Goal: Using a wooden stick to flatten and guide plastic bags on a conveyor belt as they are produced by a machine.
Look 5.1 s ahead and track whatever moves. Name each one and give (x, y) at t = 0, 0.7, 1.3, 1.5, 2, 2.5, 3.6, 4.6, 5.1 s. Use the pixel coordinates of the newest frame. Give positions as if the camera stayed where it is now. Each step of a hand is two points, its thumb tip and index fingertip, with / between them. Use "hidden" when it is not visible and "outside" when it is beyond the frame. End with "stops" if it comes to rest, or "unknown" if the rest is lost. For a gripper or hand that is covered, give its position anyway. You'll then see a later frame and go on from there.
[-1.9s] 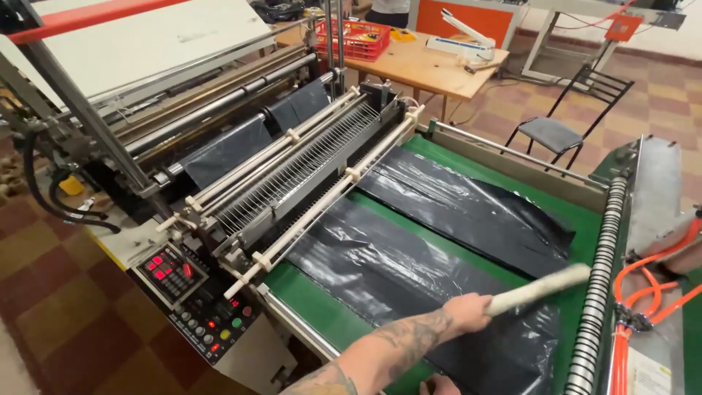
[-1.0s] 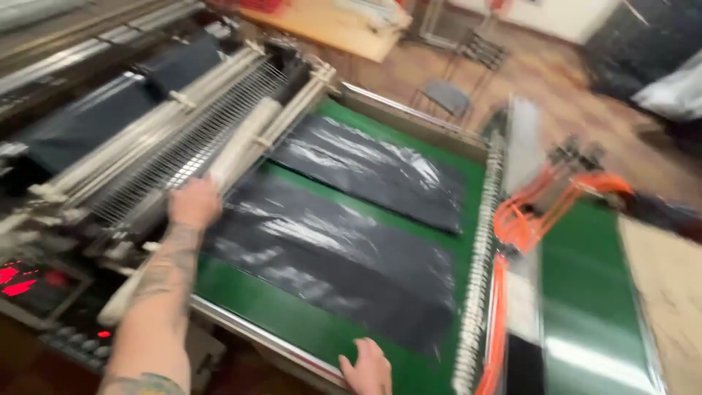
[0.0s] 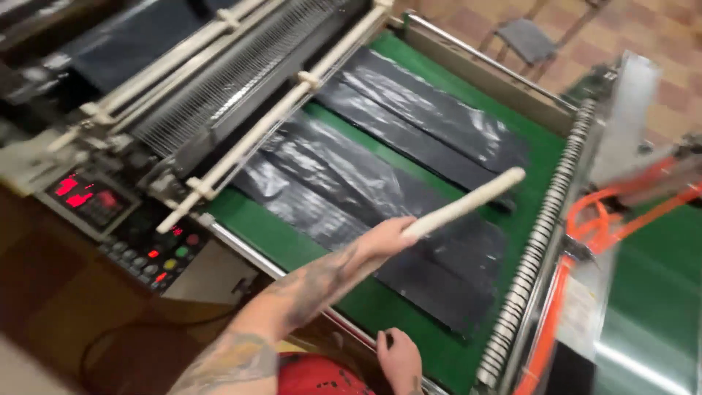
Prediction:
long pale wooden stick: (422, 226) (262, 168) (404, 211) (448, 235) (292, 189) (252, 181) (265, 187) (264, 191) (352, 174)
left hand: (409, 236)/(408, 233) (255, 212)/(243, 189) (407, 215)/(399, 197) (441, 244)/(439, 227) (281, 237)/(274, 215) (255, 225)/(243, 204) (258, 231)/(246, 209) (257, 215)/(248, 195) (355, 186)/(348, 174)
right hand: (378, 332)/(382, 341) (368, 304)/(380, 297) (371, 306)/(380, 300) (368, 305)/(382, 295) (366, 306)/(377, 302) (367, 304)/(377, 301) (361, 315)/(370, 321) (364, 322)/(370, 329) (366, 323)/(374, 334)

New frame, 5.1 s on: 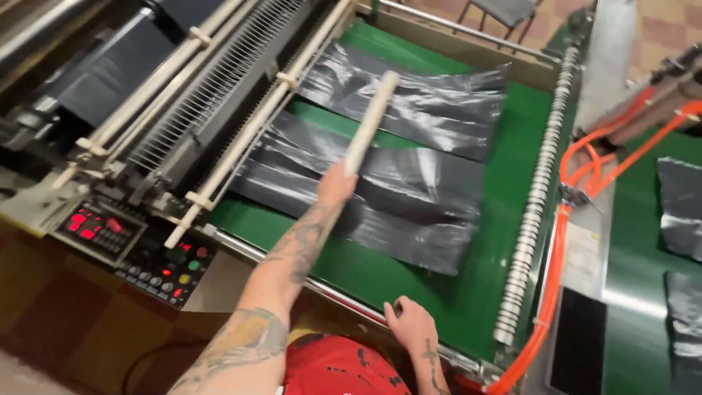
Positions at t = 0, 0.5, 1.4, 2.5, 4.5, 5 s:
long pale wooden stick: (351, 167) (414, 206) (282, 178) (435, 193) hidden hidden
left hand: (355, 177)/(347, 167) (394, 227)/(393, 221) (282, 213)/(268, 194) (433, 209)/(428, 191) (176, 55)/(169, 53) (166, 8)/(157, 5)
right hand: (387, 307)/(398, 317) (390, 310)/(396, 320) (387, 292)/(395, 284) (389, 289)/(392, 285) unknown

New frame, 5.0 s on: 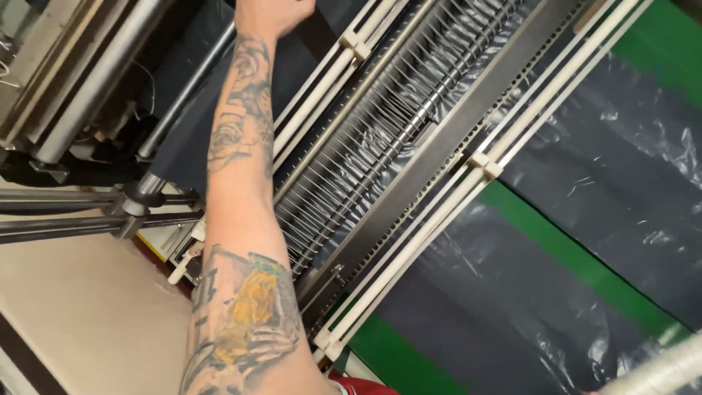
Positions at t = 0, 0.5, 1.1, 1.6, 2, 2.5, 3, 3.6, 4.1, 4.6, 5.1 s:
long pale wooden stick: hidden (551, 248) outside (623, 381) (494, 347) outside outside (429, 331) outside outside (406, 322)

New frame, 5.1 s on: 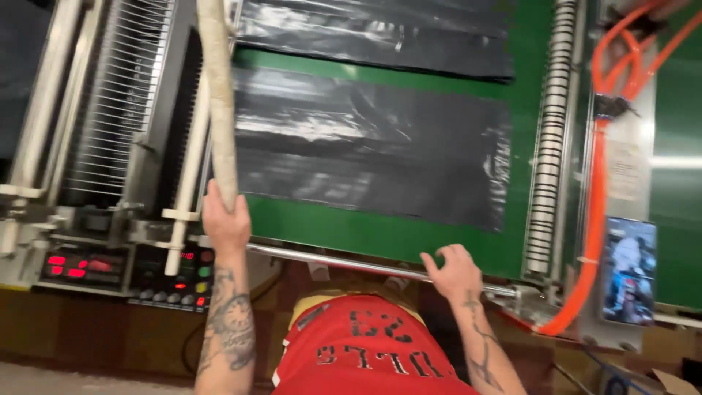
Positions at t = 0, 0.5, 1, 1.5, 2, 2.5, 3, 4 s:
long pale wooden stick: (224, 154) (341, 119) (429, 152) (253, 161) (261, 106) (434, 111) (295, 150) (408, 138)
left hand: (241, 195)/(214, 180) (345, 133)/(331, 116) (420, 182)/(412, 159) (263, 205)/(242, 187) (275, 134)/(253, 114) (429, 129)/(423, 107) (288, 217)/(277, 192) (411, 142)/(404, 127)
right hand: (422, 256)/(438, 257) (432, 250)/(444, 253) (426, 261)/(436, 261) (422, 243)/(436, 228) (417, 235)/(433, 215) (417, 235)/(428, 222) (423, 235)/(439, 218) (422, 230)/(432, 223)

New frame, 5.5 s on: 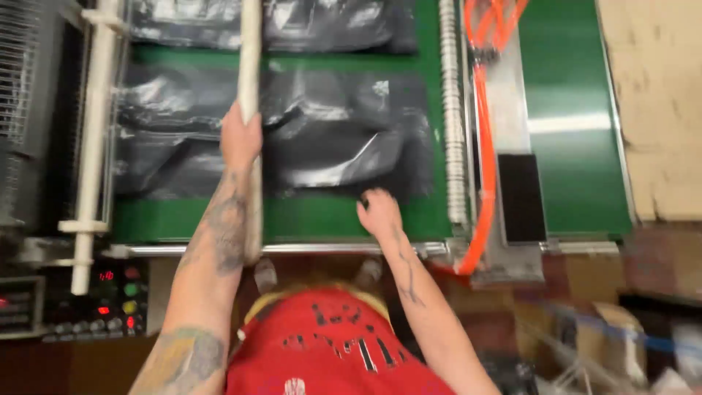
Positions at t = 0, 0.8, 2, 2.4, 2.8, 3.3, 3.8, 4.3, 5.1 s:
long pale wooden stick: (249, 110) (180, 149) (205, 175) (183, 179) (185, 177) (186, 175) (183, 110) (370, 121) (268, 70)
left hand: (257, 117)/(239, 101) (197, 199)/(176, 178) (203, 218)/(180, 199) (198, 215)/(171, 200) (196, 214)/(173, 198) (203, 216)/(176, 198) (201, 154)/(182, 133) (236, 206)/(223, 196) (227, 205)/(212, 198)
right hand: (360, 205)/(368, 196) (357, 198)/(364, 183) (343, 240)/(373, 246) (347, 230)/(375, 238) (354, 229)/(381, 235) (350, 226)/(375, 231) (232, 220)/(236, 174) (362, 163)/(369, 156) (293, 215)/(292, 190)

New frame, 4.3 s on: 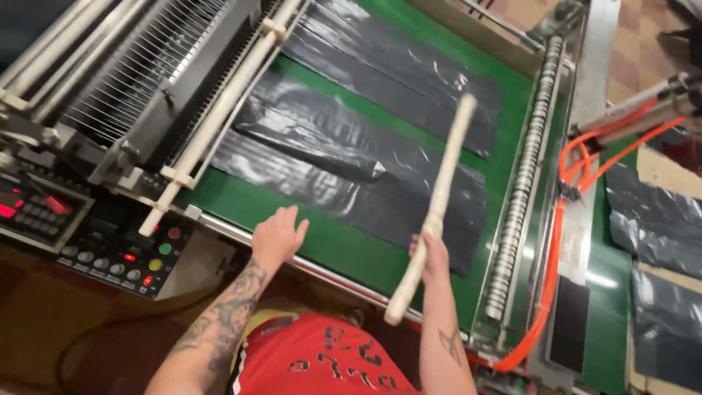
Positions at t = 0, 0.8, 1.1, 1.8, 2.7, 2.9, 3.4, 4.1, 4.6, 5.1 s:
long pale wooden stick: (439, 203) (399, 134) (360, 129) (342, 134) (401, 156) (365, 142) (318, 140) (460, 186) (342, 145) (316, 142)
left hand: (305, 225)/(295, 210) (300, 221)/(287, 209) (300, 222)/(288, 211) (300, 224)/(288, 219) (285, 223)/(286, 225) (286, 225)/(287, 229) stops
right hand: (418, 234)/(423, 231) (362, 256)/(364, 233) (365, 237)/(373, 217) (338, 221)/(339, 213) (370, 236)/(379, 219) (354, 231)/(361, 211) (321, 221)/(323, 204) (427, 232)/(427, 232) (344, 235)/(349, 210) (321, 225)/(320, 210)

